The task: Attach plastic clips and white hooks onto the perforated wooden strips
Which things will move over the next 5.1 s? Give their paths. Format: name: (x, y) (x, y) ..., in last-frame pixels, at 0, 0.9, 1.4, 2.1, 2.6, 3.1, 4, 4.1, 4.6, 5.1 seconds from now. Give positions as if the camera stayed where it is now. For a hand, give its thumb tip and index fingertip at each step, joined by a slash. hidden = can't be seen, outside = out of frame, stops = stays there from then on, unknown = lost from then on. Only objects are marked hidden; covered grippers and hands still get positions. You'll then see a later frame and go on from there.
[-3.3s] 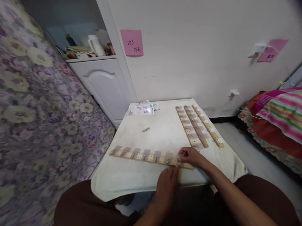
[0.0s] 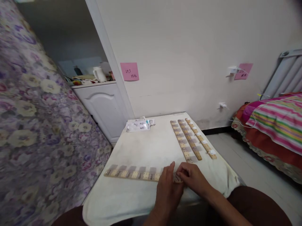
clear plastic clip: (177, 176) (174, 178) (174, 178) (185, 178) stops
left hand: (178, 183)/(175, 163) (171, 184)/(176, 182) (171, 180)/(171, 182) (183, 205)/(188, 196) (178, 204)/(185, 188) (178, 201)/(184, 186) (178, 199)/(184, 185) stops
right hand: (180, 173)/(180, 177) (177, 175)/(178, 179) (177, 176)/(179, 176) (185, 172)/(182, 173) (185, 169)/(181, 171) (186, 171)/(180, 170) (186, 170)/(181, 170) (186, 171)/(181, 171) (183, 172)/(180, 171) (182, 173)/(180, 170)

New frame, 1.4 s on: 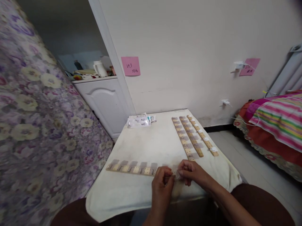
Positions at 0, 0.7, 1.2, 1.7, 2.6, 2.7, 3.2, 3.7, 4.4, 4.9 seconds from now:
clear plastic clip: (175, 173) (186, 174) stops
left hand: (172, 175)/(172, 178) (183, 200)/(188, 191) (178, 199)/(185, 183) (178, 196)/(185, 182) stops
right hand: (179, 172)/(180, 172) (186, 168)/(183, 169) (186, 165)/(181, 167) (187, 167)/(181, 166) (187, 166)/(181, 166) (187, 166)/(181, 166) (184, 168)/(181, 166) (183, 168)/(181, 166) (184, 168)/(181, 164) (190, 158)/(186, 157)

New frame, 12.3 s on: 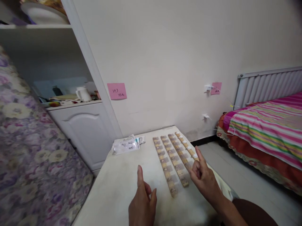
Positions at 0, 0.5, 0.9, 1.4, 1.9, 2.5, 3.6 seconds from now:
left hand: (152, 188)/(137, 169) (153, 189)/(140, 170) (168, 206)/(169, 199) (171, 194)/(173, 190) (170, 189)/(172, 192) (169, 190)/(169, 184) (164, 193)/(165, 186)
right hand: (192, 169)/(198, 148) (192, 171)/(194, 152) (184, 205)/(183, 203) (185, 196)/(183, 197) (181, 194)/(180, 196) (176, 193)/(179, 196) (172, 189)/(175, 189)

